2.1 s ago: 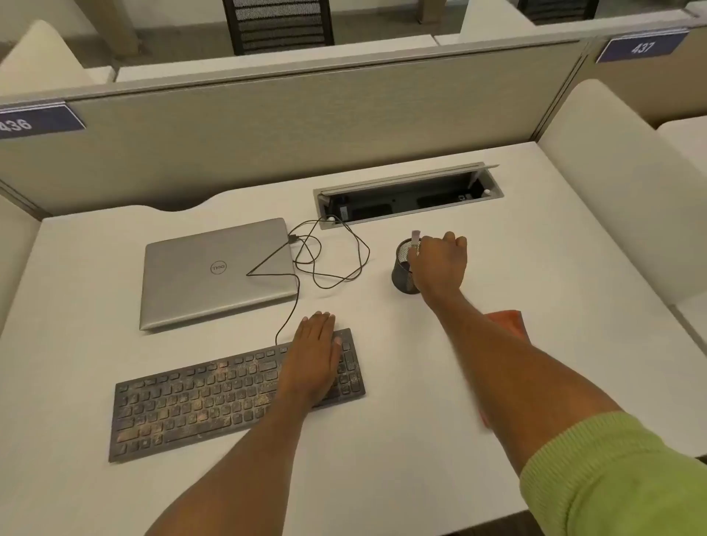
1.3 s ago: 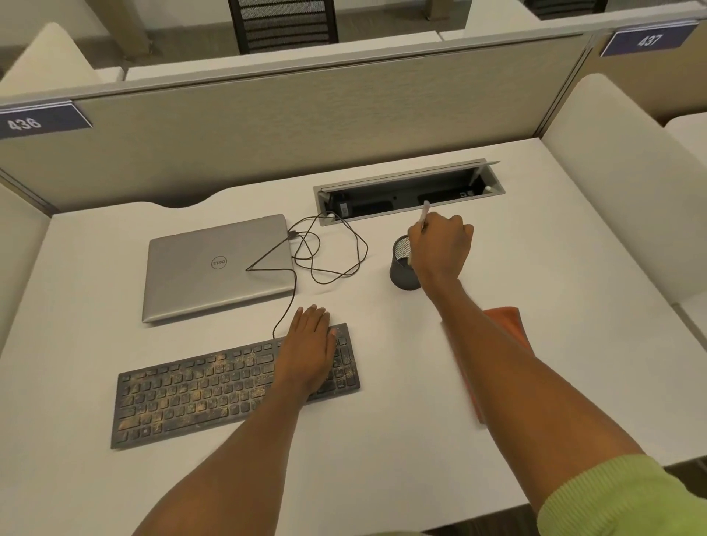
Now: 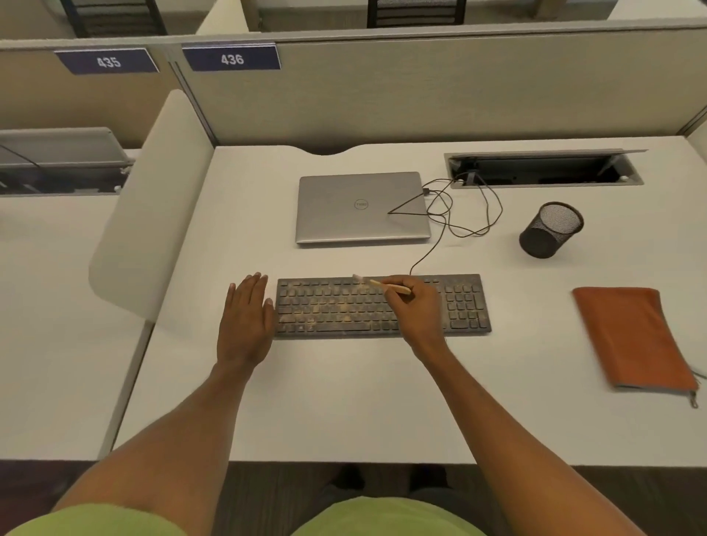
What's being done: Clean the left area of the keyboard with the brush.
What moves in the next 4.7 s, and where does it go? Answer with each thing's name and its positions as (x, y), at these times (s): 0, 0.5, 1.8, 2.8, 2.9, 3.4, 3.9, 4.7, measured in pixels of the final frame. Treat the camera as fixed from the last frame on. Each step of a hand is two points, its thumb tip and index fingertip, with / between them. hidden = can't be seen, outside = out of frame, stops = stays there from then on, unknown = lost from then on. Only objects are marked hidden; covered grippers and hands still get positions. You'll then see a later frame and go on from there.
small wooden-handled brush: (383, 285) (330, 279) (277, 266) (280, 270) (282, 269) (280, 274) (275, 267) (278, 276)
left hand: (265, 300)/(261, 278) (247, 308)/(247, 288) (253, 305)/(248, 282) stops
right hand: (386, 288)/(382, 283) (330, 281)/(333, 276) (282, 264)/(278, 263) (289, 268)/(282, 269) (290, 266)/(284, 266) (286, 271)/(279, 272) (285, 265)/(278, 263) (286, 272)/(278, 273)

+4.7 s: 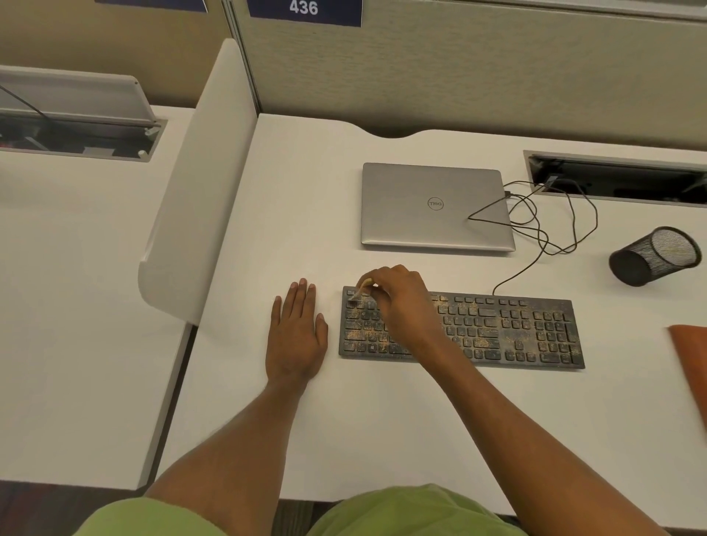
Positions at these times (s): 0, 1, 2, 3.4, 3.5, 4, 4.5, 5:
small wooden-handled brush: (360, 291) (364, 281) (381, 284) (367, 283) (368, 290) (367, 292) (378, 284) (381, 284)
right hand: (370, 287)/(359, 286) (372, 275)/(365, 279) (387, 276)/(381, 283) (375, 281)/(365, 282) (377, 285)/(367, 287) (376, 287)/(366, 287) (390, 280)/(380, 279) (393, 280)/(384, 279)

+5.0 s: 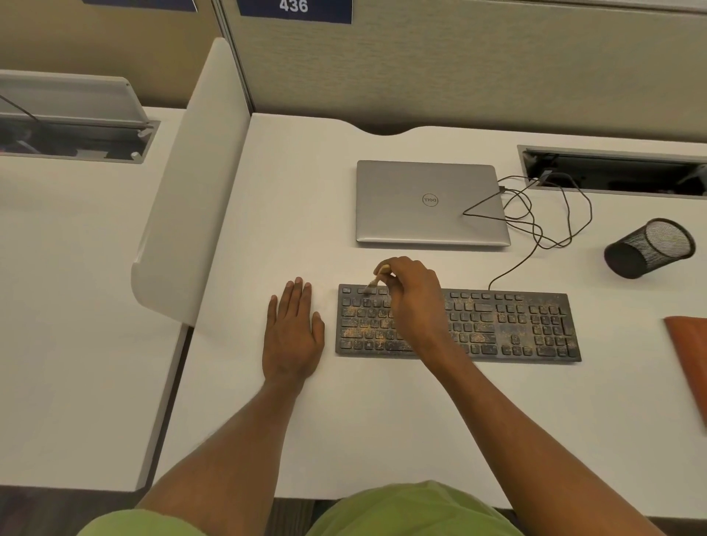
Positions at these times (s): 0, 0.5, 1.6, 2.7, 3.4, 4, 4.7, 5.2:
small wooden-handled brush: (376, 281) (372, 281) (380, 272) (367, 284) (365, 283) (354, 279) (357, 300) (358, 295)
right hand: (388, 277)/(378, 275) (379, 281)/(369, 281) (389, 266)/(380, 274) (375, 275)/(367, 285) (365, 280)/(359, 288) (365, 278)/(355, 275) (364, 293)/(357, 297) (364, 287)/(356, 292)

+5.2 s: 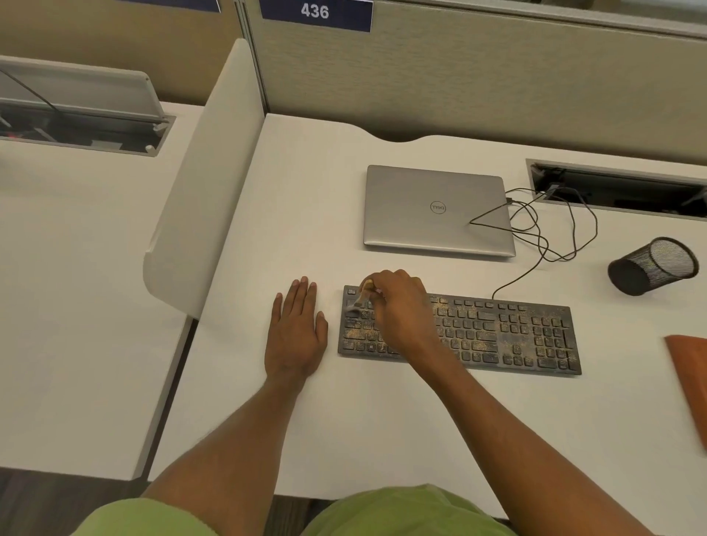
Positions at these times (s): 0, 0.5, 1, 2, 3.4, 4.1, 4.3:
small wooden-handled brush: (363, 296) (373, 287) (373, 289) (378, 296) (381, 285) (382, 303) (385, 297)
right hand: (370, 289)/(362, 293) (375, 278)/(370, 290) (381, 278)/(373, 291) (381, 286)/(375, 300) (389, 278)/(380, 289) (389, 294)/(384, 305) (387, 293)/(383, 301)

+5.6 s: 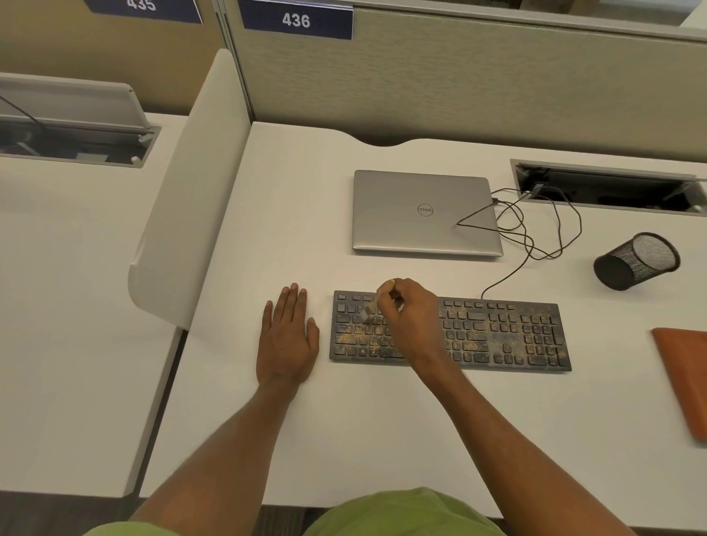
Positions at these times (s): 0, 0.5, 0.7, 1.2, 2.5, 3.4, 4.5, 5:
small wooden-handled brush: (379, 297) (384, 290) (385, 289) (388, 291) (376, 300) (378, 300) (358, 306) (367, 310)
right hand: (383, 289)/(378, 301) (391, 283)/(384, 298) (392, 283)/(384, 295) (393, 284)/(386, 298) (378, 294)/(376, 302) (386, 293)/(380, 305) (356, 307)/(357, 315) (366, 307)/(366, 315)

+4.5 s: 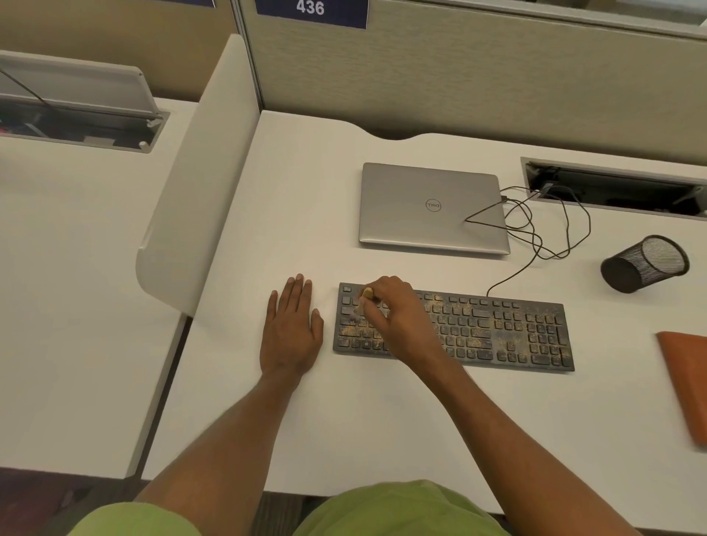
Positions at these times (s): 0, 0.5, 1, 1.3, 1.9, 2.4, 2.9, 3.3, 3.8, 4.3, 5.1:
small wooden-handled brush: (365, 298) (373, 302) (370, 310) (374, 298) (374, 305) (366, 309) (357, 323) (358, 317) (356, 323) (354, 327) (364, 326)
right hand: (362, 300)/(363, 307) (372, 300)/(372, 308) (376, 305)/(375, 315) (382, 297)/(373, 300) (379, 301)/(376, 305) (373, 307)/(366, 310) (364, 318)/(357, 323) (367, 318)/(356, 315) (366, 324)/(354, 317) (366, 329)/(354, 323) (375, 326)/(367, 326)

